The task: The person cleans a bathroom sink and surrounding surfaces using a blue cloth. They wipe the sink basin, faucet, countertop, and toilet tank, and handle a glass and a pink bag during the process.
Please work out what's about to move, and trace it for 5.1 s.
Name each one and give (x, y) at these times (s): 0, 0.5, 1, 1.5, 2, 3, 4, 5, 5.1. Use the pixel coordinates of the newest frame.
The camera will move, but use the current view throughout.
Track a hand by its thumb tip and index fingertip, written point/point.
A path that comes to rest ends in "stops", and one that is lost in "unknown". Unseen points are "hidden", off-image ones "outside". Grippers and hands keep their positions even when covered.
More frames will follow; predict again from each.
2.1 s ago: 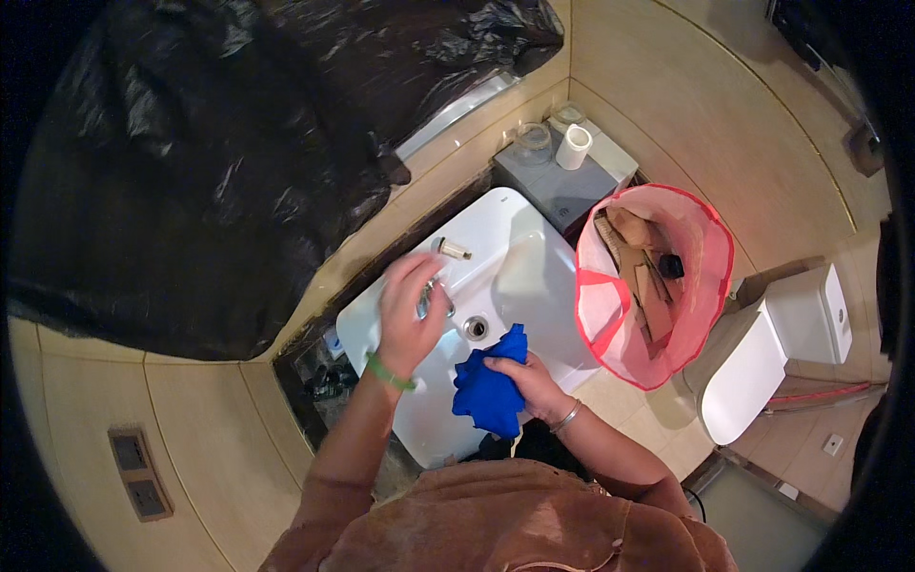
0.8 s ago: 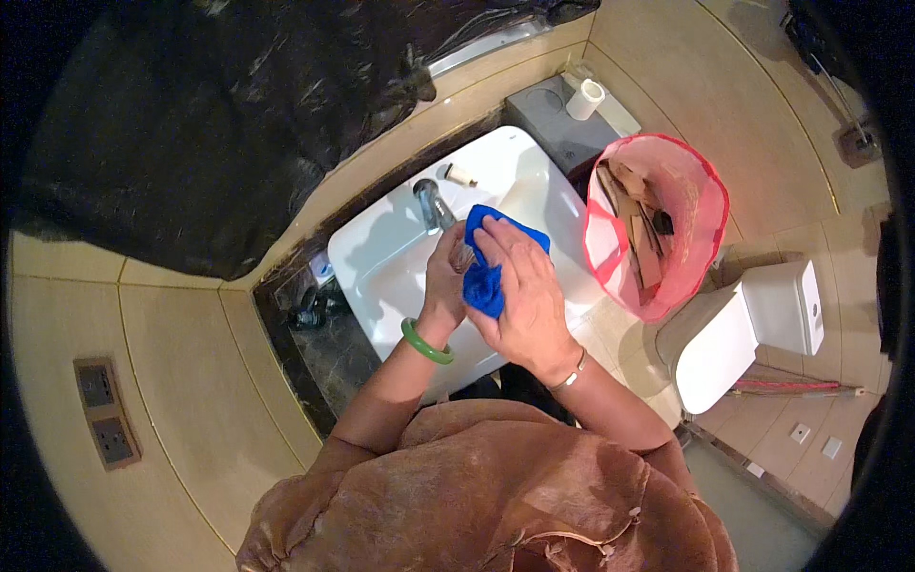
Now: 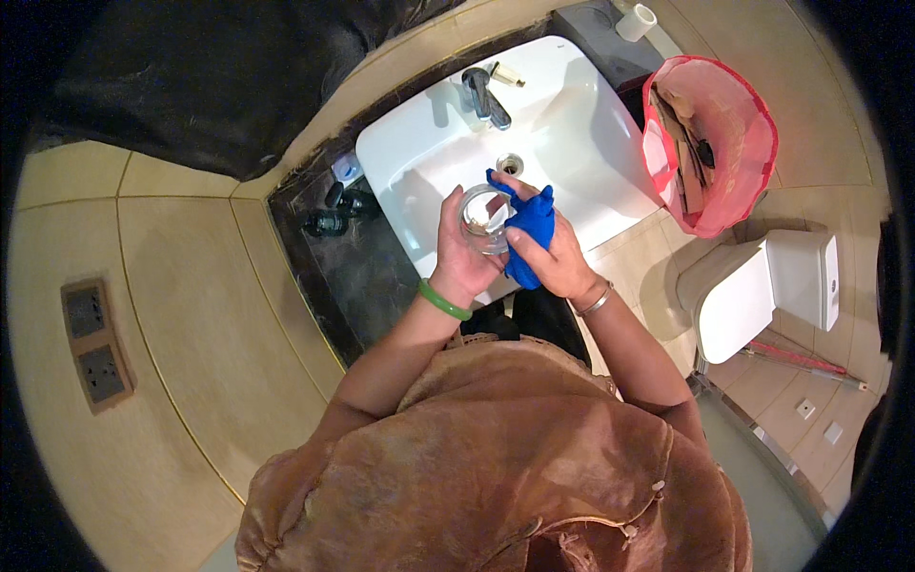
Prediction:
blue cloth: (530, 229) (536, 229) (560, 152) (521, 119) (526, 136) (519, 125) (511, 192) (549, 177) (560, 176)
clear drinking glass: (486, 219) (506, 225) (515, 178) (511, 145) (523, 181) (515, 165) (509, 198) (521, 189) (527, 190)
left hand: (455, 188)/(503, 196) (491, 182)/(507, 186) (518, 162)/(511, 162) (537, 156)/(504, 136) (528, 162)/(523, 170) (533, 167)/(506, 154) (490, 162)/(523, 176) (499, 156)/(522, 166) (505, 160)/(532, 171)
right hand: (507, 239)/(507, 179) (506, 234)/(516, 201) (536, 130)/(533, 131) (487, 90)/(483, 100) (494, 124)/(502, 129) (489, 114)/(499, 118) (507, 200)/(518, 179) (538, 167)/(549, 155) (557, 153)/(557, 154)

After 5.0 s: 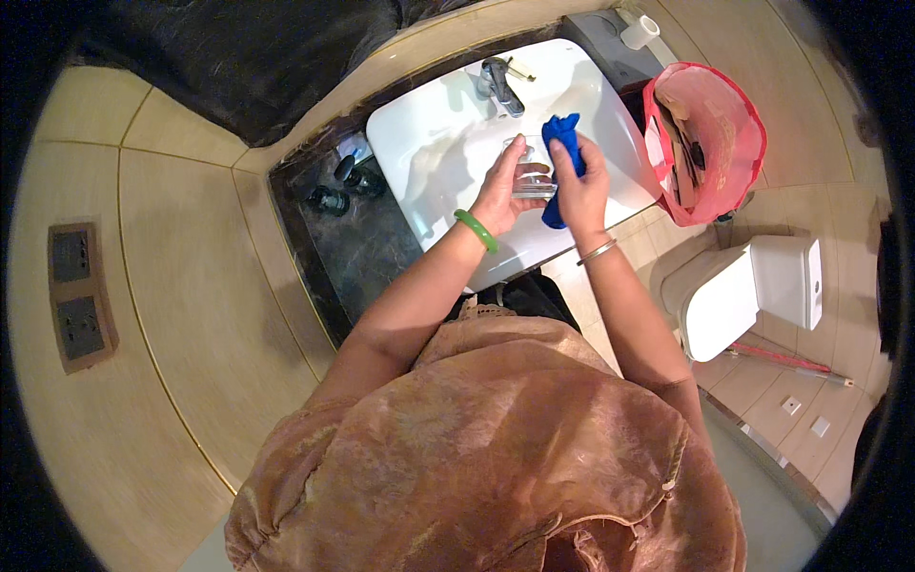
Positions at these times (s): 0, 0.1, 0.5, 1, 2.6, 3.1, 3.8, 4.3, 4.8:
blue cloth: (562, 160) (572, 160) (554, 159) (560, 157) (573, 152) (553, 122) (539, 135) (521, 145) (490, 154)
clear drinking glass: (533, 172) (540, 172) (520, 158) (523, 147) (550, 145) (517, 150) (496, 156) (486, 176) (471, 178)
left hand: (517, 137)/(534, 151) (523, 141)/(545, 156) (528, 138)/(520, 140) (492, 122)/(529, 129) (542, 134)/(523, 106) (484, 103)/(527, 118) (455, 103)/(517, 114) (443, 135)/(502, 142) (447, 147)/(491, 148)
right hand: (553, 149)/(562, 140) (571, 138)/(569, 141) (552, 158)/(566, 147) (554, 166)/(572, 142) (594, 131)/(594, 130) (555, 125)/(557, 107) (537, 154)/(550, 125) (516, 146)/(525, 125) (495, 177)/(491, 143)

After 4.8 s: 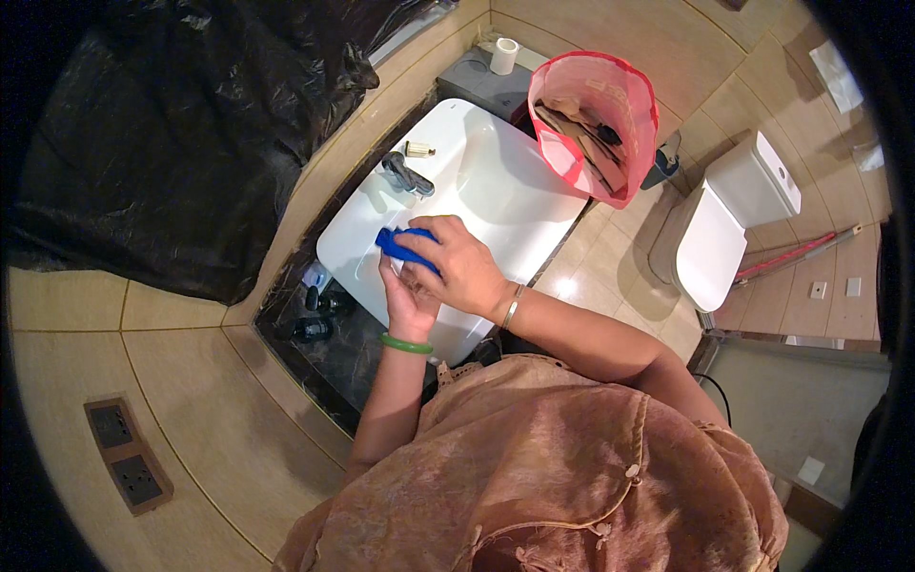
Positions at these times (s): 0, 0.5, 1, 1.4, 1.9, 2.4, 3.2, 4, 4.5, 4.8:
blue cloth: (407, 247) (454, 243) (450, 215) (444, 223) (445, 228) (415, 247) (466, 248) (495, 202) (499, 187) (505, 184)
clear drinking glass: (412, 269) (430, 266) (439, 248) (435, 254) (421, 248) (428, 274) (431, 271) (463, 221) (468, 205) (474, 200)
pink-red tote bag: (593, 126) (593, 126) (593, 126) (593, 126) (593, 126) (593, 126) (593, 126) (618, 125) (623, 132) (616, 119)
left hand: (380, 252)/(417, 235) (385, 253)/(439, 240) (402, 235)/(433, 226) (394, 243)/(433, 232) (375, 242)/(431, 223) (388, 255)/(429, 244) (381, 260)/(443, 237) (420, 213)/(470, 196) (426, 197)/(473, 182) (430, 190)/(479, 177)
right hand: (420, 264)/(404, 238) (444, 241)/(449, 226) (443, 247)/(452, 202) (440, 231)/(435, 209) (446, 230)/(445, 209) (423, 256)/(411, 234) (501, 206)/(503, 195) (596, 143)/(616, 122) (591, 146)/(614, 129) (587, 147)/(597, 121)

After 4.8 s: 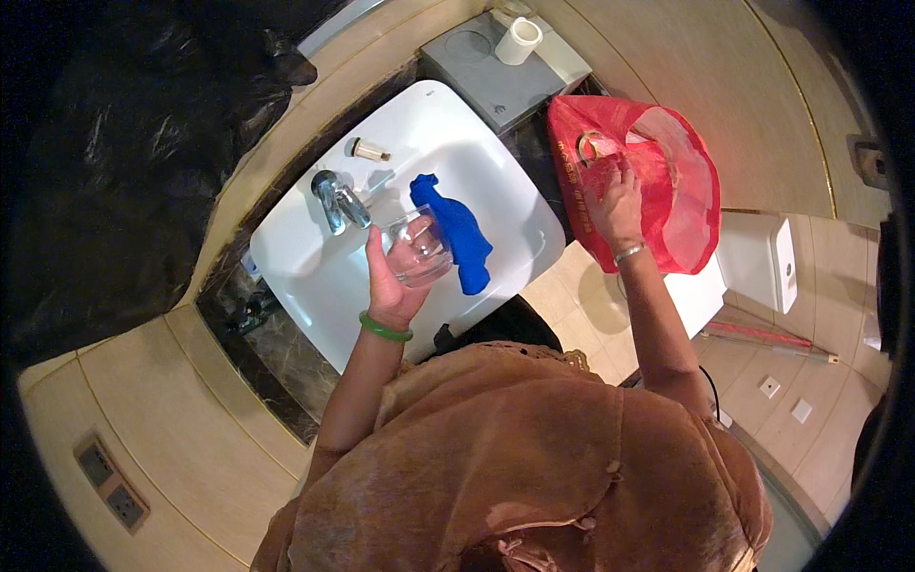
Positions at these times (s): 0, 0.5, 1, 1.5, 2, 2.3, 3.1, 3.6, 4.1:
blue cloth: (460, 233) (473, 216) (464, 200) (437, 265) (447, 333) (402, 363) (414, 334) (417, 341) (413, 345)
clear drinking glass: (417, 247) (442, 224) (437, 229) (404, 269) (411, 337) (387, 340) (385, 324) (390, 329) (379, 345)
left hand: (367, 224)/(432, 215) (392, 202)/(449, 197) (381, 204)/(435, 195) (358, 225)/(406, 219) (372, 293)/(424, 302) (352, 297)/(410, 296) (341, 293)/(398, 288) (350, 295)/(396, 286) (337, 306)/(405, 311)
right hand: (587, 186)/(613, 159) (469, 196)/(464, 193) (460, 192)/(461, 183) (426, 289)/(443, 255) (435, 340)/(451, 317) (403, 376)/(419, 355) (410, 330)/(424, 309) (411, 339)/(432, 319) (412, 335)/(414, 314)

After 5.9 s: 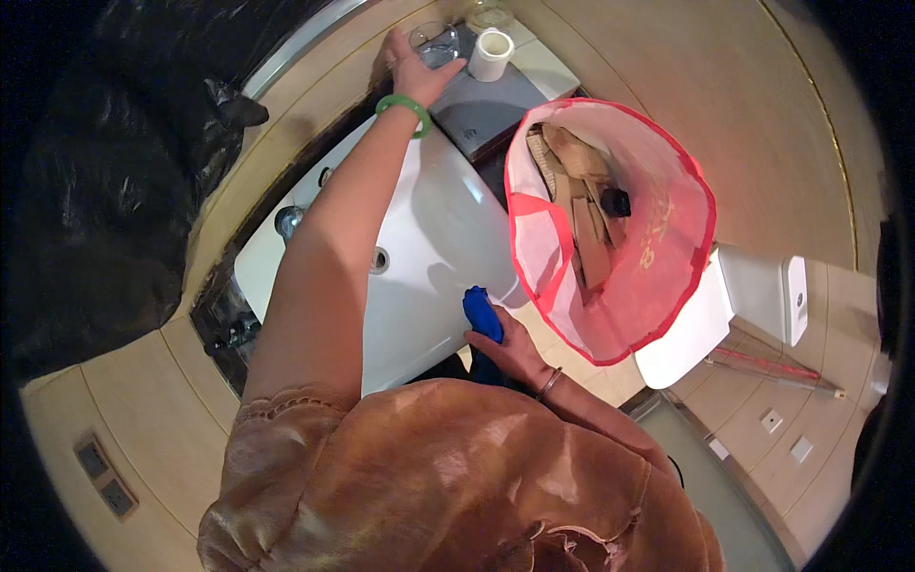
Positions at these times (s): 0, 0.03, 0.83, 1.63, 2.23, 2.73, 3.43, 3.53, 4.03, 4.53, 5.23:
blue cloth: (483, 315) (484, 316) (613, 373) (609, 367) (618, 460) (653, 481) (705, 511) (695, 519) (630, 551) outside outside
pink-red tote bag: (609, 229) (609, 229) (612, 222) (638, 269) (719, 438) (707, 428) (729, 491) (720, 502) (655, 538) outside outside
left hand: (459, 62)/(397, 28) (459, 69)/(400, 34) (552, 205)/(550, 198) (600, 219)/(601, 202) (704, 403)/(714, 406) (704, 408)/(706, 413) (718, 480)/(721, 480) (709, 492)/(710, 493) (673, 514)/(673, 528) (627, 569)/(606, 563) outside
right hand: (470, 337)/(486, 303) (470, 336)/(485, 304) (606, 357)/(638, 332) (595, 349)/(607, 309) (632, 447)/(631, 443) (668, 447)/(678, 440) (699, 488)/(715, 513) (694, 496)/(704, 523) (642, 541)/(640, 546) outside outside

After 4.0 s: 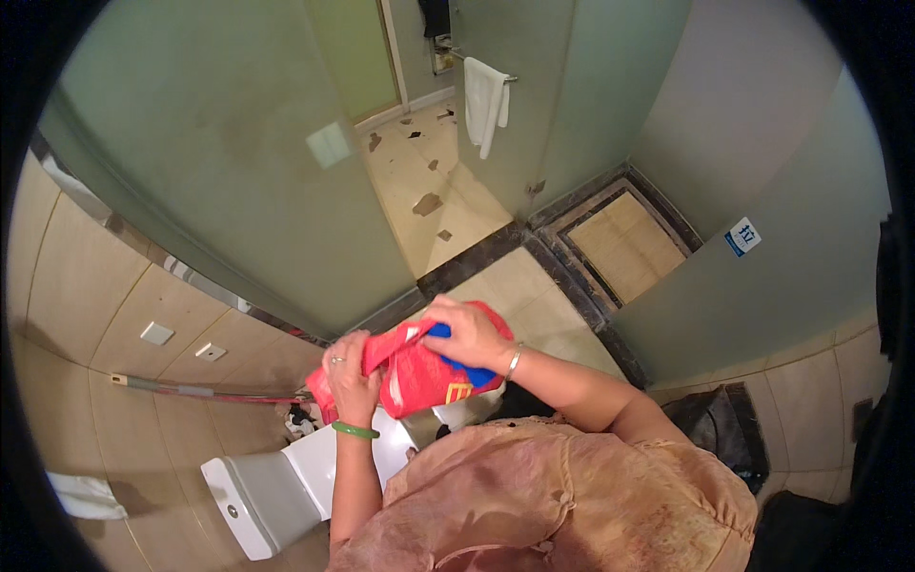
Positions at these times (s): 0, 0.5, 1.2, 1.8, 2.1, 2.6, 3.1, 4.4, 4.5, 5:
blue cloth: (460, 355) (540, 249) (607, 260) (633, 270) (624, 266) (586, 276) (630, 302) (654, 390) (679, 421) (749, 423)
pink-red tote bag: (415, 365) (460, 256) (544, 246) (588, 268) (575, 250) (583, 245) (567, 211) (558, 283) (568, 292) (629, 321)
left hand: (372, 361)/(365, 337) (421, 233)/(451, 237) (533, 161)/(538, 171) (552, 202)/(560, 219) (555, 196)/(572, 213) (584, 219)/(588, 207) (583, 183)/(588, 176) (593, 221)/(591, 228) (600, 231)/(596, 239) (657, 281)/(652, 286)
right hand: (428, 343)/(427, 326) (509, 232)/(514, 221) (592, 231)/(599, 225) (633, 247)/(646, 246) (624, 248)/(634, 248) (567, 254)/(577, 236) (620, 277)/(619, 287) (671, 357)/(672, 364) (700, 391)/(698, 399) (640, 340)/(663, 321)

